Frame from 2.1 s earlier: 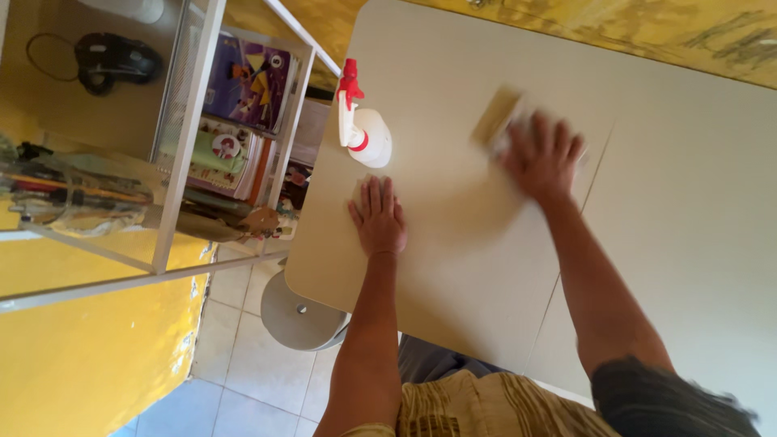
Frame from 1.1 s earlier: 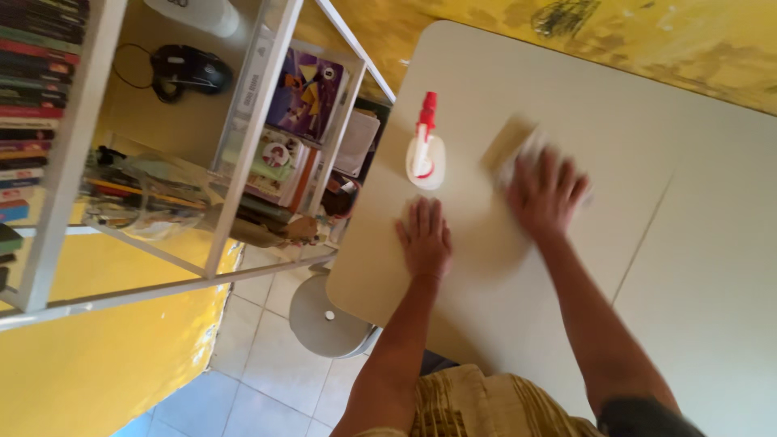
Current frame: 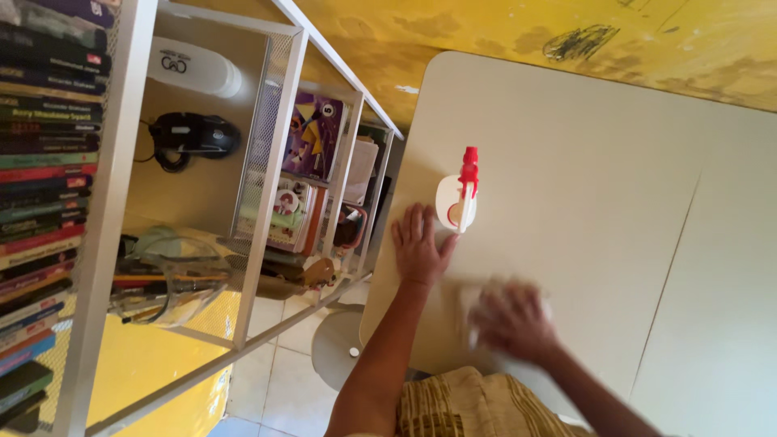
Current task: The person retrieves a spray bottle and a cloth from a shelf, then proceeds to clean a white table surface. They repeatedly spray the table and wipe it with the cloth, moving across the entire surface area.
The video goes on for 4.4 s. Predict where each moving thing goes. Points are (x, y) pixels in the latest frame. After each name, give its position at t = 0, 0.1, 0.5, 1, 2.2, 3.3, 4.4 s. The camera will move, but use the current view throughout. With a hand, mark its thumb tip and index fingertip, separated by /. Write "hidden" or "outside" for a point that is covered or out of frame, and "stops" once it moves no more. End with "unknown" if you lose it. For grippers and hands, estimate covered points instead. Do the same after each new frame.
folded beige cloth: (495, 313) (511, 249) (523, 170) (598, 201) (517, 277) (556, 291) (632, 254)
left hand: (456, 235)/(427, 208) (456, 235)/(427, 208) (453, 234)/(427, 208) (453, 236)/(428, 210) (451, 236)/(425, 209) (445, 240)/(416, 212) (463, 194)/(440, 178)
right hand: (485, 335)/(475, 309) (500, 266)/(499, 238) (505, 189)/(511, 162) (580, 221)/(595, 200) (505, 297)/(513, 274) (539, 321)/(548, 290) (607, 274)/(626, 249)

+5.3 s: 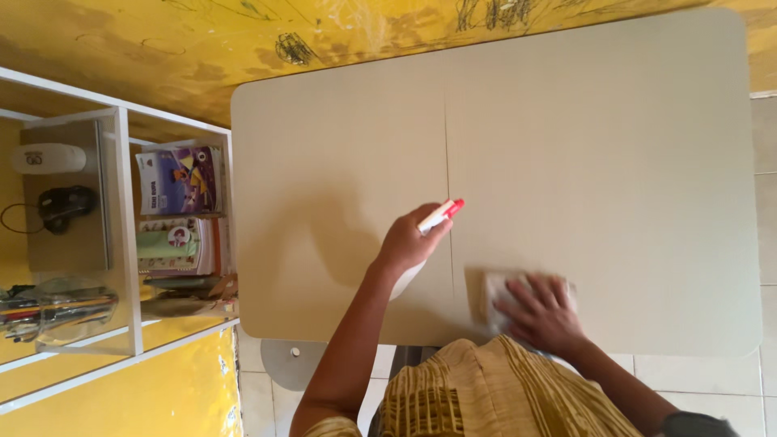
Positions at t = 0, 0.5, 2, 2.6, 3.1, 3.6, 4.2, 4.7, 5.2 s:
white spray bottle with red nozzle: (421, 240) (414, 226) (344, 178) stops
folded beige cloth: (520, 299) (578, 131) (484, 142) (499, 276) (487, 110) (512, 215) (491, 257) (534, 84) (526, 76)
left hand: (448, 223)/(445, 211) (434, 208)/(424, 193) (427, 200)/(417, 183) stops
right hand: (504, 332)/(495, 299) (550, 142)/(573, 113) (468, 167)/(465, 142) (493, 301)/(477, 273) (472, 142)/(477, 112) (505, 244)/(498, 213) (483, 282)/(475, 253) (509, 97)/(530, 72) (502, 95)/(518, 67)

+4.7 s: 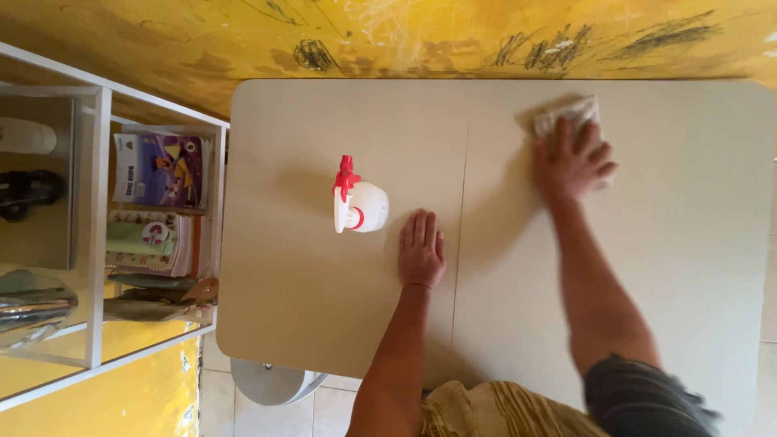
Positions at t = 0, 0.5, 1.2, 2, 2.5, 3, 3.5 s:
folded beige cloth: (569, 130) (563, 120) (532, 311) (504, 350) (532, 275) (600, 273) (586, 331)
left hand: (439, 234)/(430, 214) (434, 234)/(426, 214) (436, 237)/(429, 217) (436, 238)/(429, 219) (448, 250)/(444, 227) (508, 251)/(502, 225) (518, 228)/(504, 203)
right hand: (539, 139)/(566, 116) (534, 136)/(555, 109) (522, 336)/(514, 303) (500, 379)/(488, 350) (510, 295)/(520, 269) (581, 295)/(594, 268) (582, 364)/(579, 334)

